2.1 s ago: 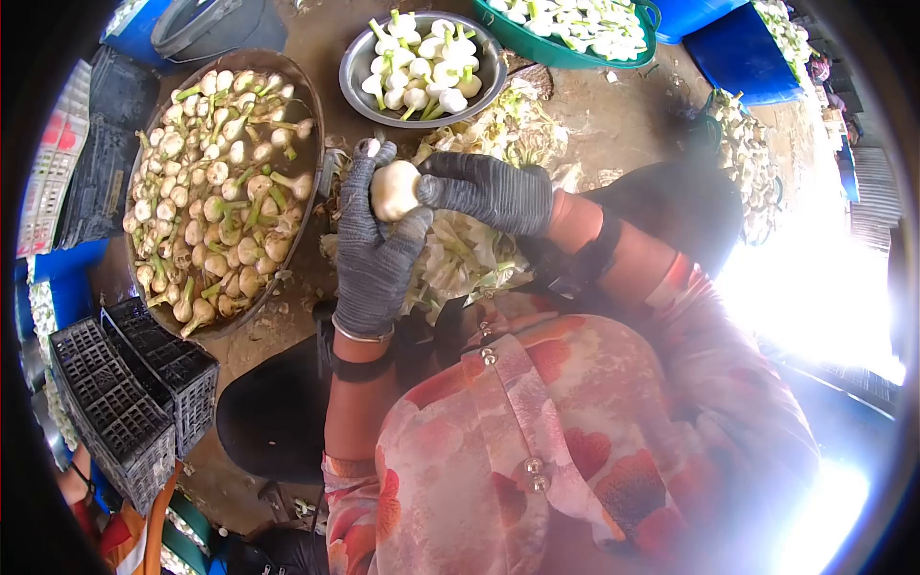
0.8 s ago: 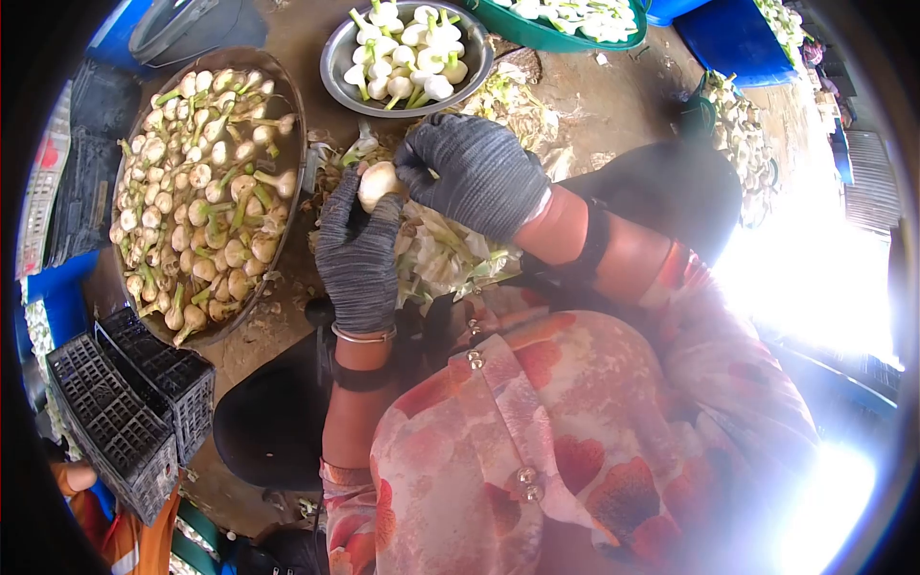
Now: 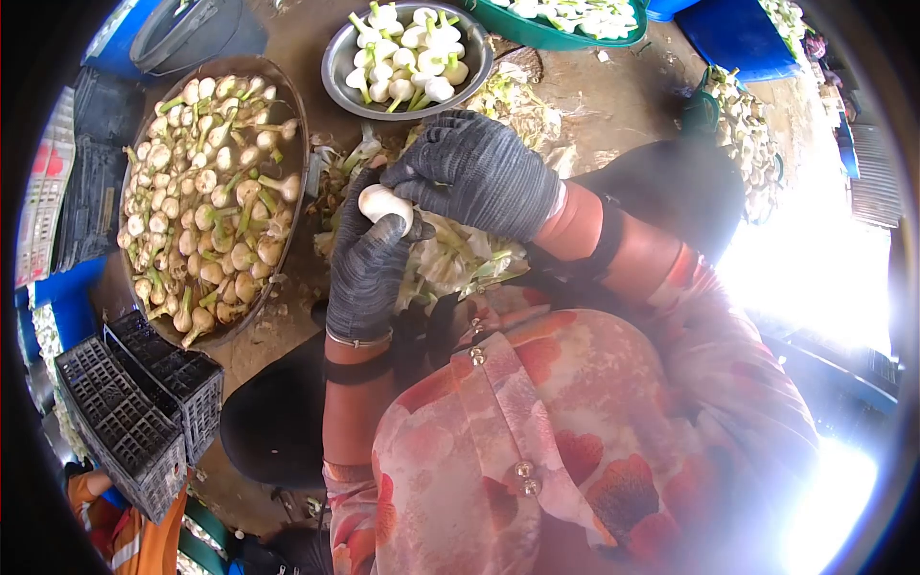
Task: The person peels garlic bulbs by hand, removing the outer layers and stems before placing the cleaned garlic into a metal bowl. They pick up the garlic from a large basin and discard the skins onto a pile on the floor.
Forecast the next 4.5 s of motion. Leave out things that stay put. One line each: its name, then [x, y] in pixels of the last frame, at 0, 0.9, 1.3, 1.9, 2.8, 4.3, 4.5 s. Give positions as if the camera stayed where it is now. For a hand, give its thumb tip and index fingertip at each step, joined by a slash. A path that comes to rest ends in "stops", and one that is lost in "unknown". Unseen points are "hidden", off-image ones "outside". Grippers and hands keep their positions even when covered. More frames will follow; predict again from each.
garlic bulb with green stem: [384, 206] [416, 226] [390, 207] [375, 185] [388, 201] hidden [399, 90]
left hand: [397, 220]/[396, 171] [437, 243]/[408, 172] [407, 209]/[368, 164] [378, 197]/[338, 159] [416, 211]/[358, 154] [312, 201]/[276, 192] [297, 209]/[270, 199]
right hand: [404, 197]/[401, 173] [425, 194]/[431, 186] [434, 229]/[428, 215] [400, 184]/[382, 172] [425, 172]/[428, 164] [342, 104]/[323, 91] [283, 176]/[274, 166]

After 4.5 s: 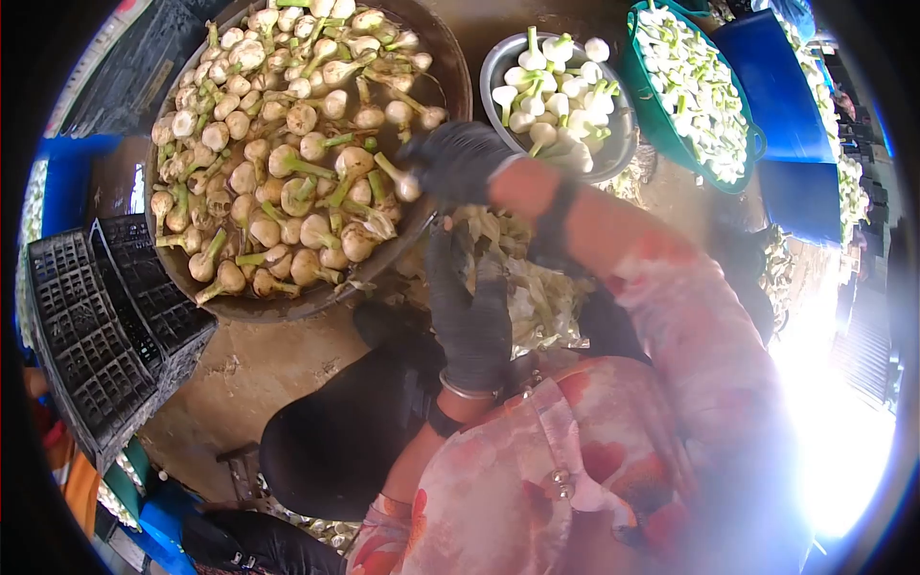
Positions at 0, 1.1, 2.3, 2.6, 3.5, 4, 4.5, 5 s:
garlic bulb with green stem: [407, 185] [488, 224] [504, 246] [518, 261] [556, 148] [579, 156] stops
large garlic bulb with green stem: [354, 162] [354, 162] [354, 162] [354, 162] [354, 162] [354, 160] [476, 252] [571, 293]
left hand: [490, 264]/[445, 224] [548, 294]/[526, 253] [601, 330]/[583, 272] [599, 343]/[599, 283] [551, 283]/[505, 239] [452, 266]/[430, 236] [452, 272]/[472, 240] [564, 292]/[546, 255]
right hand: [433, 182]/[419, 159] [592, 299]/[594, 275] [609, 307]/[609, 298] [609, 300]/[610, 290] [591, 154]/[586, 148] [369, 160]/[394, 170] [491, 247]/[473, 213] [609, 295]/[609, 282]

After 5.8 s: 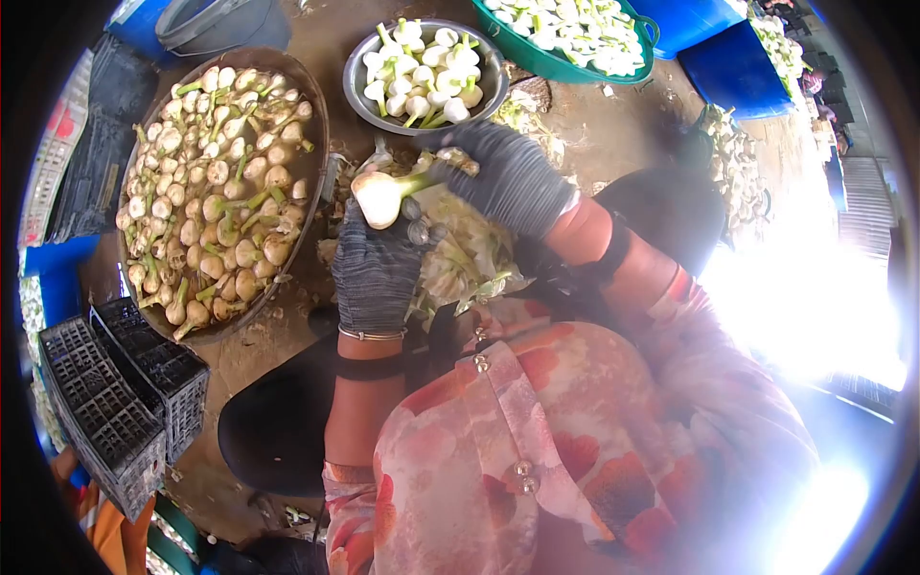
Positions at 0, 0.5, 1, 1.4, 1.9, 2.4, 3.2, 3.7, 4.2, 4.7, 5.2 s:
large garlic bulb with green stem: [378, 197] [424, 213] [384, 221] [402, 198] hidden hidden hidden hidden hidden hidden hidden
garlic bulb with short stem: [292, 132] [292, 132] [292, 132] [292, 132] [292, 132] [297, 153] [395, 197] [393, 198] [415, 207] [384, 217] [398, 184]
left hand: [378, 196]/[394, 175] [445, 232]/[416, 180] [365, 205]/[367, 183] [421, 201]/[388, 185] [359, 213]/[346, 198] [283, 220]/[314, 191] [409, 203]/[392, 181] [398, 196]/[398, 170] [439, 220]/[414, 171] [401, 215]/[397, 211] [392, 200]/[393, 196]
right hand: [440, 163]/[439, 141] [434, 178]/[437, 177] [442, 241]/[430, 229] [385, 163]/[388, 161] [294, 146]/[303, 117] [320, 153]/[320, 138] [424, 184]/[427, 176] [441, 161]/[436, 145] [433, 181]/[440, 176] [421, 220]/[419, 214] [400, 193]/[390, 150]

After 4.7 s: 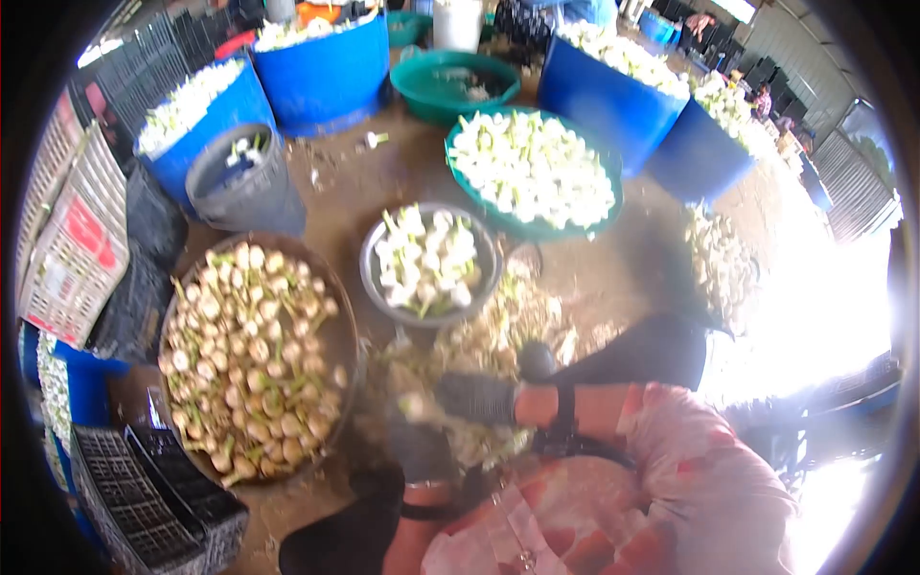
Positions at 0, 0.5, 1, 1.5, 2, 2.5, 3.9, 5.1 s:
garlic bulb with short stem: [413, 407] [422, 385] hidden hidden hidden hidden hidden hidden
small garlic bulb with long stem: [329, 306] [329, 306] [329, 306] [329, 306] [329, 306] [329, 306] [397, 385] [417, 412]
left hand: [427, 407]/[423, 402] [418, 395]/[418, 389] [458, 409]/[446, 393] [415, 379]/[413, 368] [401, 385]/[402, 375] [391, 374]/[398, 370] [394, 400]/[383, 382] [388, 390]/[410, 385]
right hand: [443, 408]/[441, 403] [426, 404]/[413, 369] [468, 201]/[474, 187] [408, 269]/[403, 260] [425, 216]/[420, 205] [418, 208]/[417, 187] [405, 384]/[409, 375] [443, 415]/[439, 402]

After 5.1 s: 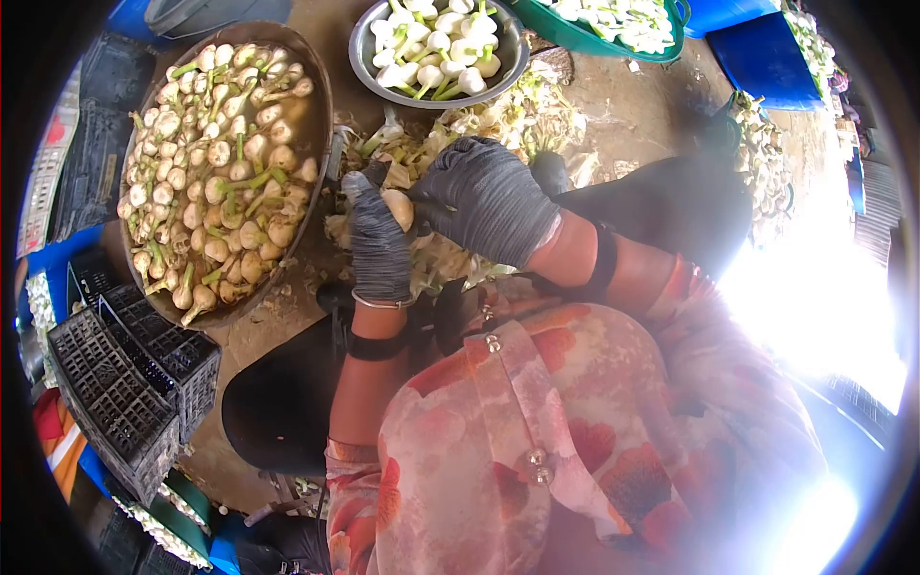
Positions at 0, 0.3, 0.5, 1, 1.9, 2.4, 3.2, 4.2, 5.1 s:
small garlic bulb with long stem: [397, 210] [410, 215] [401, 215] [397, 204] [391, 183] [412, 188] [439, 177] stops
left hand: [357, 174]/[390, 170] [364, 177]/[397, 153] [361, 182]/[399, 154] [419, 194]/[407, 149] [387, 185]/[403, 162] [407, 190]/[407, 155] [416, 183]/[423, 167] [456, 209]/[442, 166] [424, 187]/[419, 167]
right hand: [430, 212]/[428, 193] [434, 216]/[444, 204] [433, 206]/[439, 197] [437, 185]/[438, 187] [448, 164]/[433, 178] [458, 159]/[470, 171] [448, 190]/[446, 187] [479, 159]/[486, 152] [454, 228]/[456, 220]

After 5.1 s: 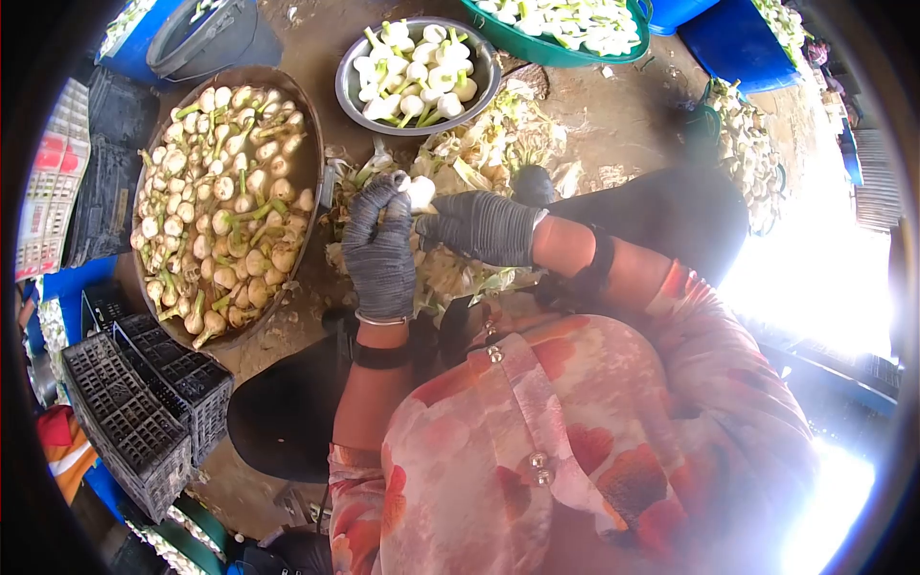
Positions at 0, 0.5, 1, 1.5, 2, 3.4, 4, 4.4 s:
small garlic bulb with long stem: [418, 191] [365, 210] [386, 209] [380, 225] hidden hidden hidden hidden
brownish garlic bulb with stem: [283, 190] [283, 190] [283, 190] [283, 190] [283, 190] [362, 193] [377, 200] [390, 222]
left hand: [395, 199]/[391, 183] [377, 195]/[350, 173] [387, 198]/[373, 165] [348, 200]/[344, 184] [330, 212]/[330, 196] [359, 206]/[338, 183] [346, 202]/[373, 172] [362, 194]/[394, 199]
right hand: [427, 234]/[433, 229] [437, 241]/[454, 233] [412, 239]/[416, 256] [417, 218]/[408, 214] [456, 3]/[445, 8] [372, 175]/[373, 165] [423, 142]/[420, 132] [415, 203]/[412, 187]

